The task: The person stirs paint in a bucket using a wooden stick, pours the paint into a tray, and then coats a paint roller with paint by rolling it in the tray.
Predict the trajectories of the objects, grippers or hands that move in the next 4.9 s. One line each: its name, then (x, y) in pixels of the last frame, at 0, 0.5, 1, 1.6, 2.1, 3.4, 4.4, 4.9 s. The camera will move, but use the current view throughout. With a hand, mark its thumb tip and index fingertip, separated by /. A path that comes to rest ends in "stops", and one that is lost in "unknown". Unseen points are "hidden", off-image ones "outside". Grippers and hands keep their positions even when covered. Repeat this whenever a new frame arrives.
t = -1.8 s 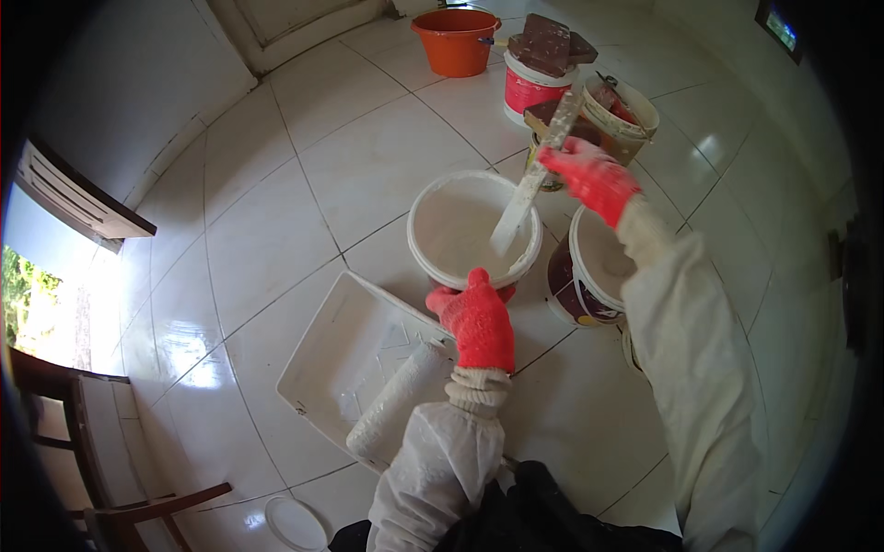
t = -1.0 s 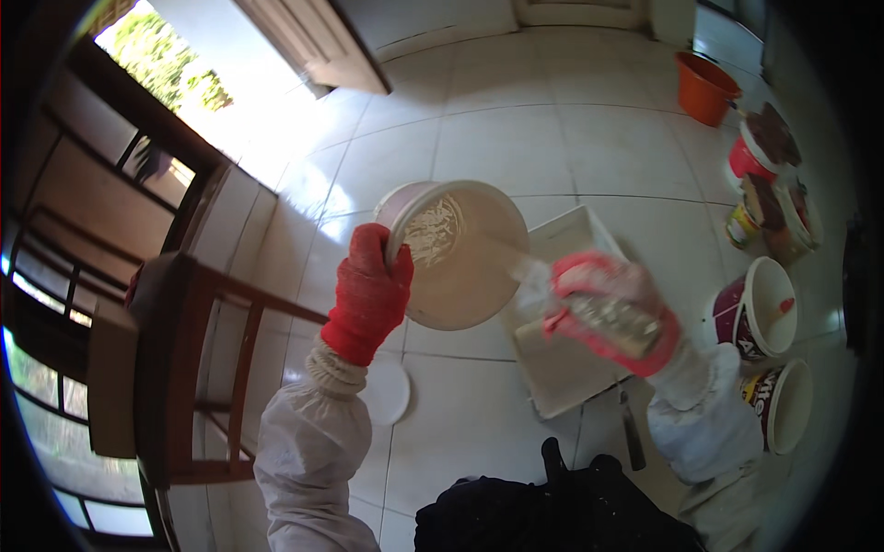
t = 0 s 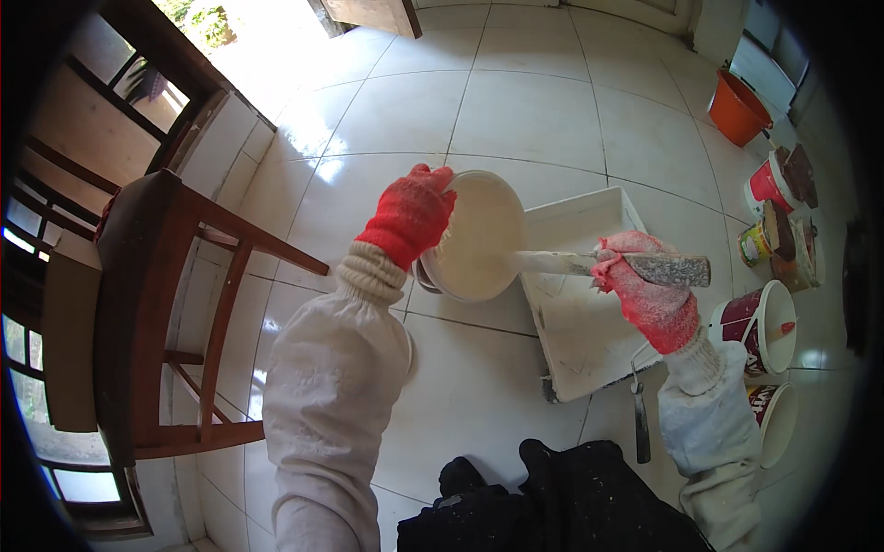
maroon and white paint bucket: (474, 236) (495, 234) (495, 224) (452, 232) (437, 258) (451, 316) (453, 303) (449, 293)
wooden stirring stick: (601, 265) (635, 206) (641, 272) (569, 262) (526, 234) (535, 259) (568, 304) (552, 318)
left hand: (450, 192)/(445, 179) (498, 174)/(488, 167) (504, 163)/(490, 164) (421, 184)/(420, 176) (388, 236)/(384, 218) (394, 335)/(380, 321) (413, 319)/(390, 296) (402, 306)/(388, 285)
right hand: (605, 261)/(601, 254) (651, 218)/(646, 204) (635, 298)/(642, 292) (587, 266)/(582, 244) (513, 239)/(506, 225) (513, 258)/(508, 259) (568, 317)/(569, 304) (552, 322)/(556, 311)

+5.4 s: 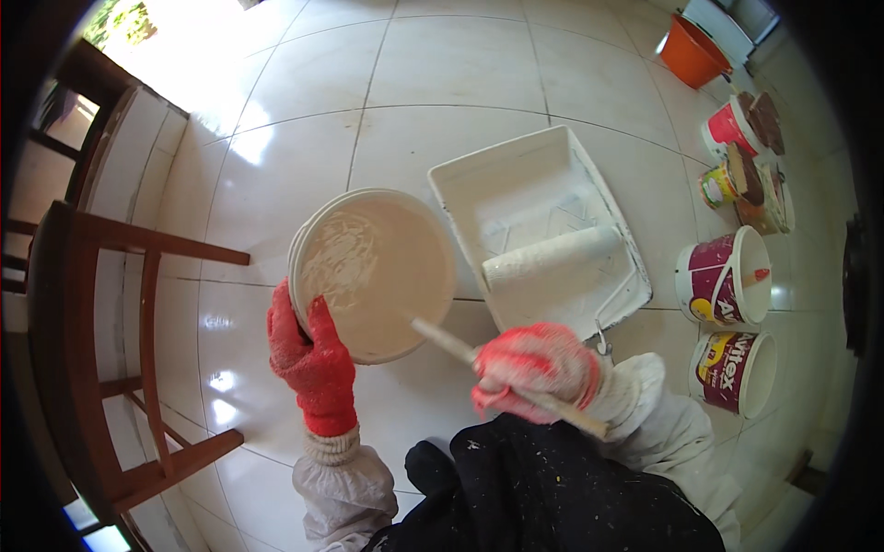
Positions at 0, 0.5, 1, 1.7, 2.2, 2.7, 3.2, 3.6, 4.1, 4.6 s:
maroon and white paint bucket: (373, 275) (386, 279) (392, 259) (400, 295) (397, 300) (397, 301) (394, 295) (426, 268) (465, 238) (469, 196)
wooden stirring stick: (503, 375) (513, 347) (549, 332) (535, 285) (505, 254) (502, 256) (546, 293) (629, 302) (678, 321) (688, 381)
left hand: (314, 302)/(292, 280) (346, 311)/(320, 284) (328, 301)/(298, 276) (330, 310)/(316, 287) (331, 312)/(321, 292) (330, 310)/(322, 290) (320, 326)/(298, 298) (337, 312)/(312, 277) (386, 317)/(351, 279) (409, 297)/(363, 264)
right hand: (482, 392)/(486, 377) (508, 352)/(513, 354) (534, 349)/(541, 338) (509, 282)/(507, 277) (481, 248)/(473, 247) (481, 242)/(472, 248) (541, 274)/(544, 273) (631, 289)/(641, 291) (706, 338)/(680, 313) (764, 428)/(743, 395)

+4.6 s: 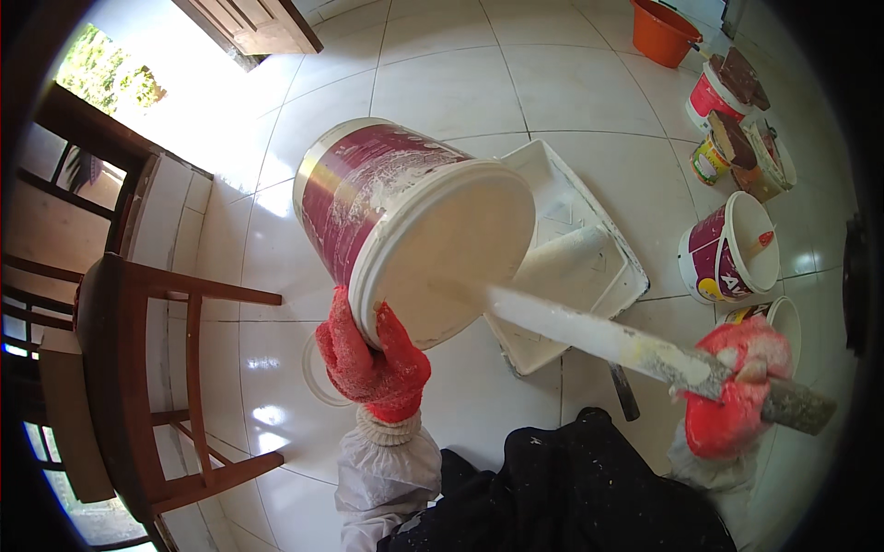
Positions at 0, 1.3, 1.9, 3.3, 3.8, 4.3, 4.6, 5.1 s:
maroon and white paint bucket: (412, 226) (381, 215) (386, 212) (473, 195) (488, 156) (511, 125) (524, 125) (561, 127)
wooden stirring stick: (642, 352) (636, 342) (649, 338) (683, 279) (700, 294) (699, 298) (702, 303) (724, 329)
left hand: (379, 308)/(339, 286) (370, 313)/(329, 299) (377, 298)/(339, 278) (464, 163)/(493, 127) (462, 166)/(501, 119) (461, 179)/(495, 120) (474, 176)/(497, 135) (504, 203)/(547, 149)
right hand: (741, 389)/(717, 358) (760, 348)/(742, 334) (762, 355)/(743, 336) (718, 296)/(713, 281) (722, 318)/(714, 283) (684, 335)/(655, 342) (685, 348)/(670, 338) (722, 371)/(736, 343)

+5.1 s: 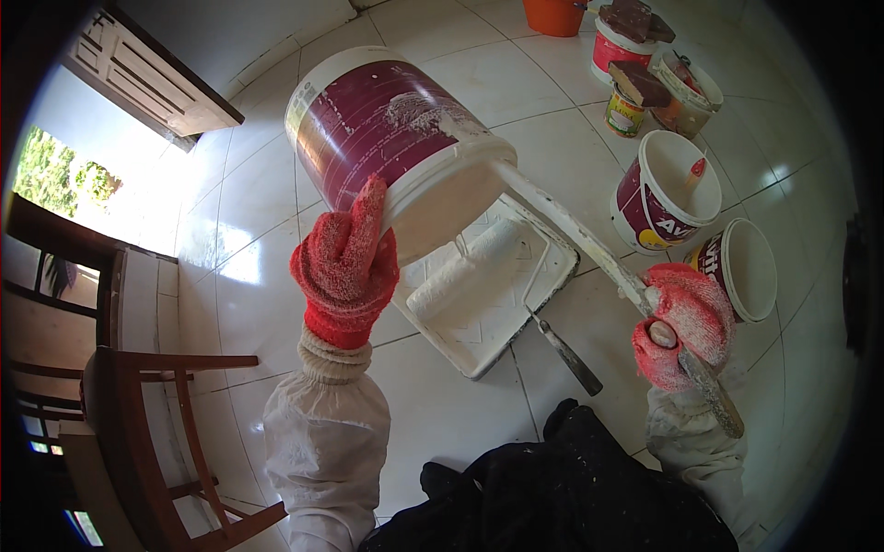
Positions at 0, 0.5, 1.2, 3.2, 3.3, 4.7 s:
maroon and white paint bucket: (398, 149) (402, 143) (392, 134) (397, 125) (397, 126) (422, 177)
wooden stirring stick: (624, 282) (626, 291) (640, 319) (626, 283) (626, 286) (575, 310)
left hand: (377, 231)/(378, 177) (382, 254)/(388, 188) (378, 275)/(384, 217) (382, 314)/(379, 264) (382, 316)/(385, 265) (391, 311)/(419, 284)
right hand: (637, 327)/(645, 292) (639, 348)/(646, 309) (645, 384)/(655, 354) (546, 233)/(576, 165) (543, 236)/(572, 176) (527, 284)/(536, 240)

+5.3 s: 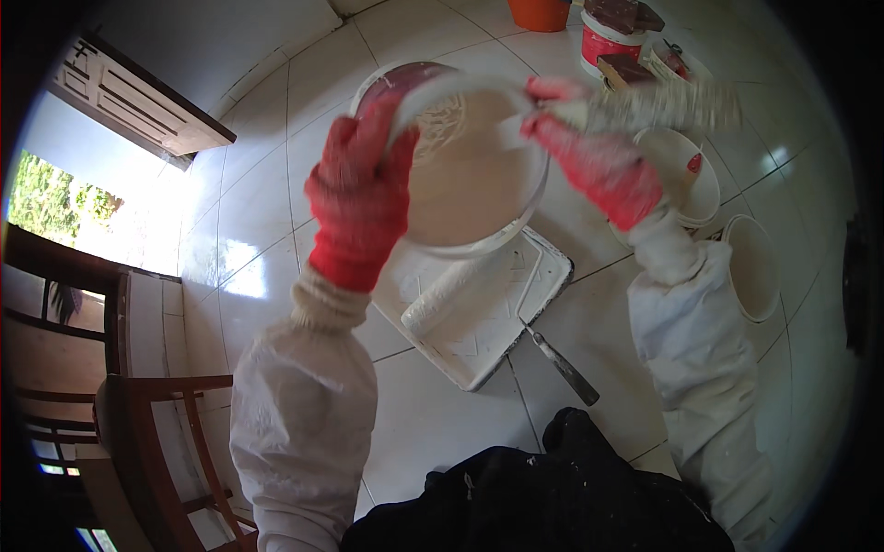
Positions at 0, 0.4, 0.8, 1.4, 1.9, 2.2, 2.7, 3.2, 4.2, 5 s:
maroon and white paint bucket: (456, 161) (517, 106) (572, 128) (561, 138) stops
wooden stirring stick: (615, 110) (635, 77) (684, 115) (613, 246) (544, 274) (531, 276) (500, 261) (469, 286) (498, 260) (506, 273)
left hand: (411, 146)/(407, 115) (462, 77)/(460, 78) (525, 106)/(522, 117) (493, 269)/(494, 291) (572, 361)/(572, 372) (579, 343)/(584, 353) (584, 346)/(589, 360) (588, 349)/(590, 365) (588, 346)/(590, 359) (579, 345)/(582, 353)
right hand: (532, 124)/(533, 99) (606, 65)/(603, 65) (723, 107)/(716, 97) (663, 240)/(661, 227) (581, 281)/(568, 254) (586, 309)/(573, 285) (548, 294)/(543, 269) (528, 306)/(509, 281) (559, 293)/(546, 263) (558, 322)/(549, 316)

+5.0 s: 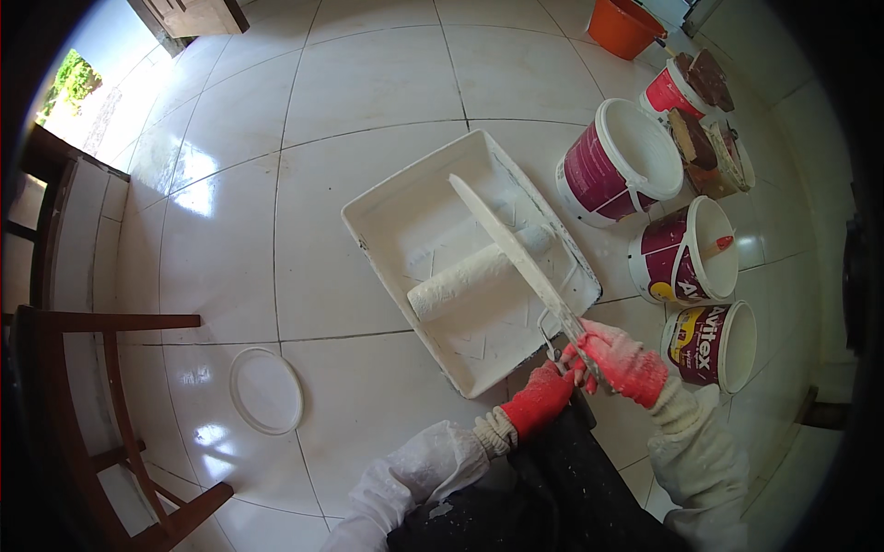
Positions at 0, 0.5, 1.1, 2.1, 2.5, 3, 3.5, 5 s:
wooden stirring stick: (536, 279) (562, 309) (569, 267) (607, 286) (532, 242) (579, 320) (566, 300) (677, 197)
paint roller: (477, 270) (479, 271) (474, 271) (482, 267) (481, 268) (478, 271) (477, 271) (510, 301)
left hand: (577, 369)/(572, 376) (585, 365)/(580, 376) (580, 363)/(575, 376) (581, 362)/(576, 374) (580, 372)/(575, 378) (580, 363)/(574, 374) (578, 365)/(574, 380) (611, 389)/(606, 406)
right hand: (581, 347)/(567, 336) (622, 398)/(625, 394) (621, 370)/(634, 352) (663, 411)/(669, 376) (593, 340)/(586, 299) (638, 436)/(630, 399) (621, 381)/(608, 359) (622, 432)/(630, 407)

